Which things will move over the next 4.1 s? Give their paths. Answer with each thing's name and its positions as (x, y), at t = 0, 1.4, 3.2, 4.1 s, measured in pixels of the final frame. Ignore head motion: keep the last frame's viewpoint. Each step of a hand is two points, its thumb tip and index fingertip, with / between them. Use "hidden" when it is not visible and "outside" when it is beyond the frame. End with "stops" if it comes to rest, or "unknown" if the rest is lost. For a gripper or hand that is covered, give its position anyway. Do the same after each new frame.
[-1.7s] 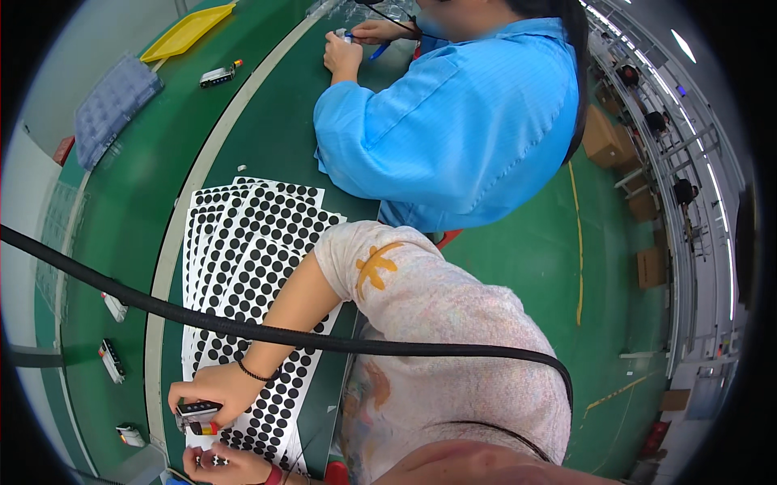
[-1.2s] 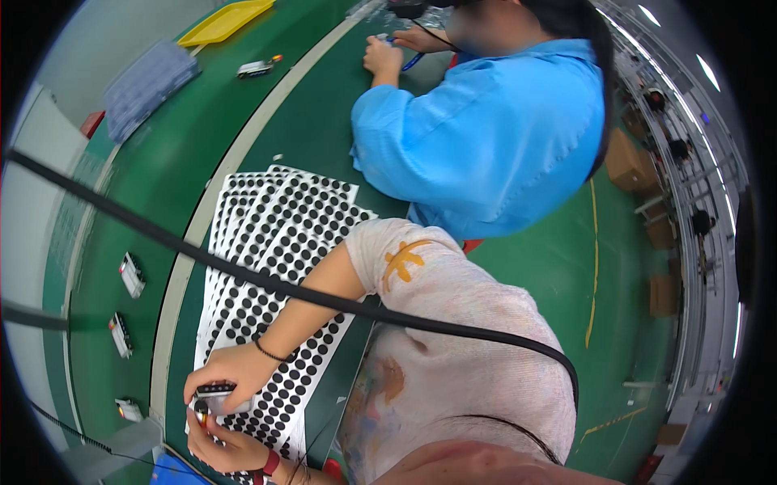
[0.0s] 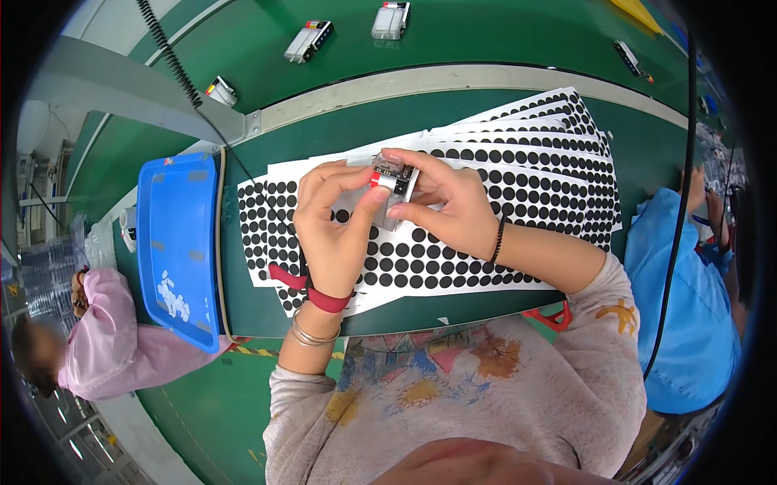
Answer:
small white and black battery module with red cap: (393, 188) (368, 186) (420, 187) (427, 166)
left hand: (383, 194)/(369, 181) (344, 179)/(330, 137) (181, 263)/(162, 271) (290, 159)/(281, 148)
right hand: (397, 213)/(387, 153) (373, 224)/(370, 173) (409, 148)/(397, 142) (408, 187)/(416, 147)

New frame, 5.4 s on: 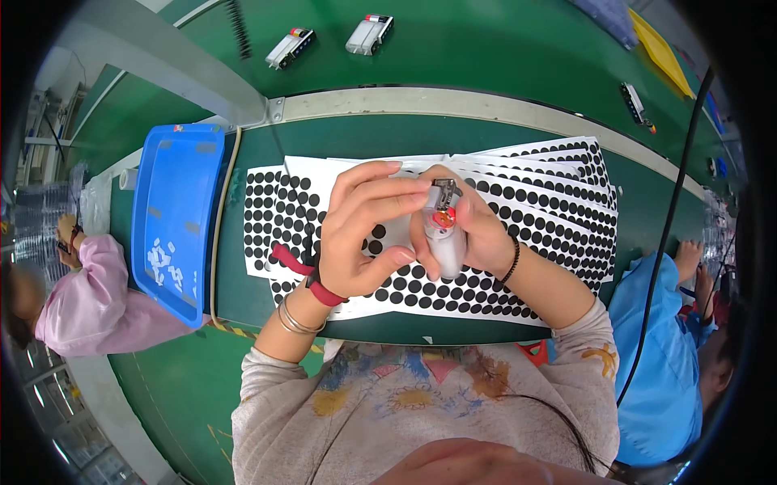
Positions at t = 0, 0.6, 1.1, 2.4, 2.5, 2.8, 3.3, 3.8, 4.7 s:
small white and black battery module with red cap: (446, 230) (452, 229) (454, 237) (417, 47) stops
small white and black battery module with red cap: (633, 103) (633, 103) (633, 103) (631, 103) (634, 107) (624, 106) (603, 104) (603, 108) (604, 118)
left hand: (421, 253)/(422, 196) (425, 240)/(422, 190) (423, 226)/(424, 200) (463, 289)/(484, 228) (464, 284)/(481, 224) (447, 230)/(457, 207) (441, 211)/(450, 204) (440, 212)/(451, 203) (432, 200)/(437, 196)
right hand: (470, 195)/(416, 195) (458, 178)/(423, 208) (458, 182)/(423, 212) (624, 99)/(634, 103) (624, 98)/(633, 103) (578, 71)/(586, 78) (585, 97)/(598, 89) (595, 97)/(596, 93) (607, 107)/(606, 93)

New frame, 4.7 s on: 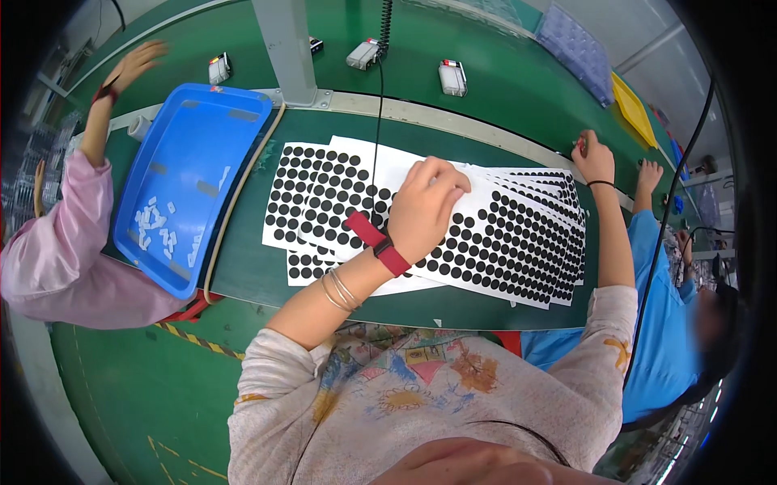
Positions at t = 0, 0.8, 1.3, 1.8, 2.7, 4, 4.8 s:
small white and black battery module with red cap: (582, 145) (433, 205) (443, 214) (442, 176) (430, 188) (436, 174) (443, 176)
left hand: (456, 192)/(462, 188) (436, 186)/(437, 150) (440, 196)/(417, 154) (431, 189)/(432, 147) (421, 186)/(420, 167) (419, 173)/(400, 145) (442, 192)/(436, 158)
right hand: (580, 147)/(580, 137) (462, 167)/(439, 171) (455, 183)/(438, 184) (462, 157)/(456, 149) (427, 205)/(422, 150) (428, 190)/(437, 142) (438, 196)/(439, 164)

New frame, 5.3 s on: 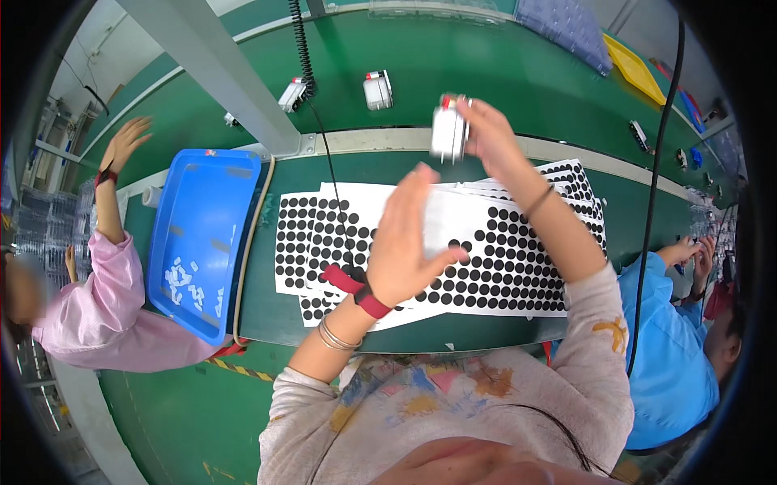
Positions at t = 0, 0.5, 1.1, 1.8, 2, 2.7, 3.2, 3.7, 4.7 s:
small white and black battery module with red cap: (450, 129) (440, 88) stops
small white and black battery module with red cap: (639, 136) (639, 136) (639, 136) (639, 136) (639, 136) (639, 136) (639, 136) (622, 116) (490, 285)
stack of white sheets with black dot stickers: (439, 247) (439, 247) (455, 254) (443, 235) (439, 236) (445, 251) stops
left hand: (460, 254)/(440, 184) (477, 318)/(507, 277) (492, 303)/(514, 254) (548, 306)/(580, 276) (486, 322)/(526, 286) (463, 270)/(463, 220) (465, 282)/(474, 230) (448, 256)/(457, 246) (450, 250)/(455, 232)
right hand: (455, 103)/(444, 106) (426, 130)/(437, 121) (458, 199)/(443, 169) (564, 181)/(566, 178) (514, 180)/(517, 168) (444, 129)/(447, 123) (647, 161)/(655, 151) (625, 142)/(631, 134) (489, 230)/(470, 257)

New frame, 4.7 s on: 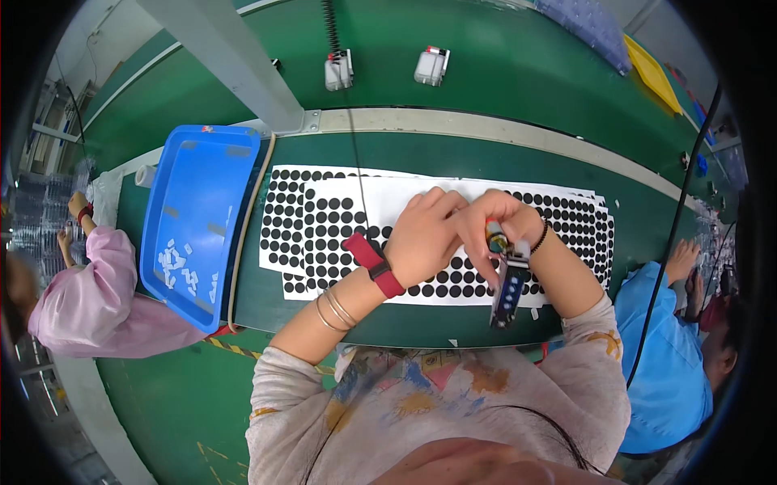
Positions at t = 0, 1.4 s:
small white and black battery module with red cap: (510, 289) (469, 243)
left hand: (459, 240)/(466, 222) (440, 210)/(432, 202)
right hand: (507, 226)/(484, 252) (456, 190)/(438, 191)

